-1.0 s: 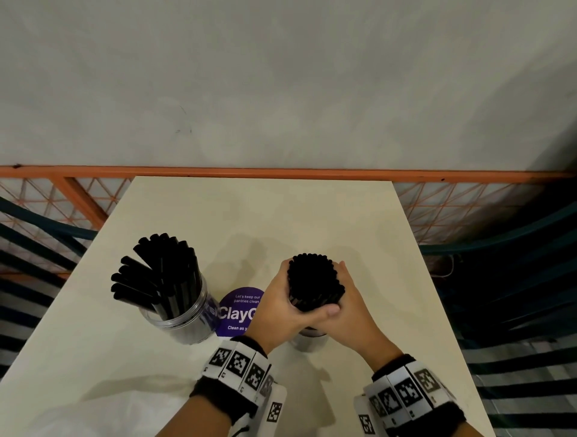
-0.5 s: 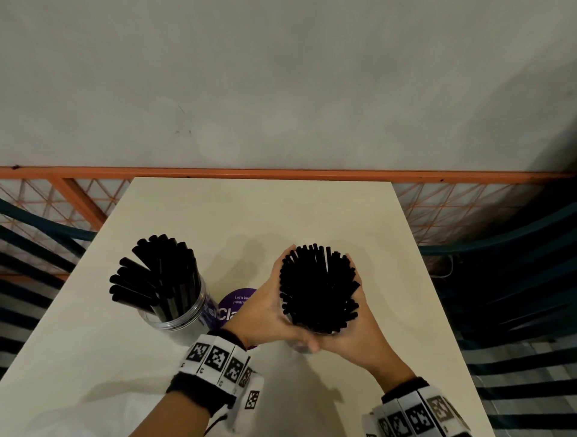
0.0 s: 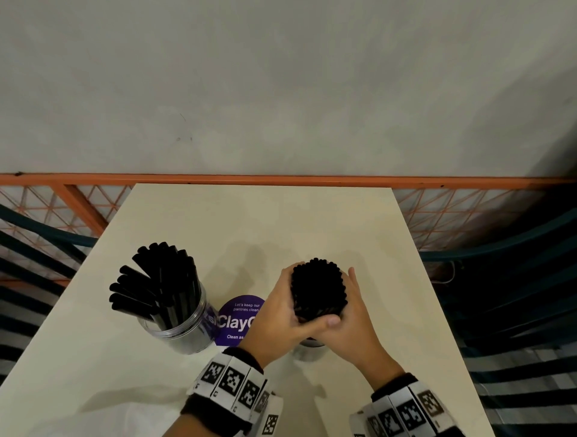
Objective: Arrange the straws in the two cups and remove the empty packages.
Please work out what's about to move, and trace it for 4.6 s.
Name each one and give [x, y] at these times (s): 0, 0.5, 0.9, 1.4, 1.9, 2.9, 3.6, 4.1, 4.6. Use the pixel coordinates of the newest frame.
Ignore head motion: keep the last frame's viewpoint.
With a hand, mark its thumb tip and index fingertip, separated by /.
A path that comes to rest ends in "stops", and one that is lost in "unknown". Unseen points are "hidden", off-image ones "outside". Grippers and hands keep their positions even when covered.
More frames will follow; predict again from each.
left hand: [342, 309]/[323, 259] [300, 390]/[254, 279] [177, 333]/[146, 320] [155, 353]/[134, 263] [146, 339]/[124, 253] [172, 333]/[145, 256] [174, 312]/[161, 256] [135, 352]/[141, 273] outside
right hand: [300, 321]/[305, 280] [334, 379]/[362, 297] [256, 402]/[255, 402] [126, 341]/[182, 260] [130, 340]/[188, 255] [145, 330]/[202, 254] [136, 316]/[150, 271] [153, 353]/[220, 266] outside

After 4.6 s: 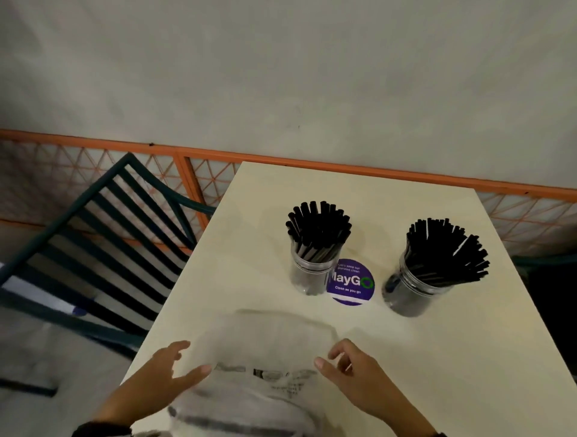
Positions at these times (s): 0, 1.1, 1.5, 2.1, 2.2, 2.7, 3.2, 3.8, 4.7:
empty translucent plastic package: [252, 383] outside outside outside outside [182, 419] [185, 433] outside outside
empty translucent plastic package: [270, 335] [270, 335] [270, 335] [270, 335] [270, 335] [270, 335] [269, 430] outside outside
left hand: [212, 364]/[196, 339] outside/[250, 424] outside/[261, 435] outside/[250, 382] outside/[242, 383] [187, 384]/[178, 369] [206, 419]/[212, 388] [302, 435]/[310, 430] outside
right hand: [314, 357]/[328, 360] outside [360, 417]/outside outside/[203, 412] outside/[215, 395] [283, 383]/[319, 359] outside/[278, 410] outside/[333, 436] outside

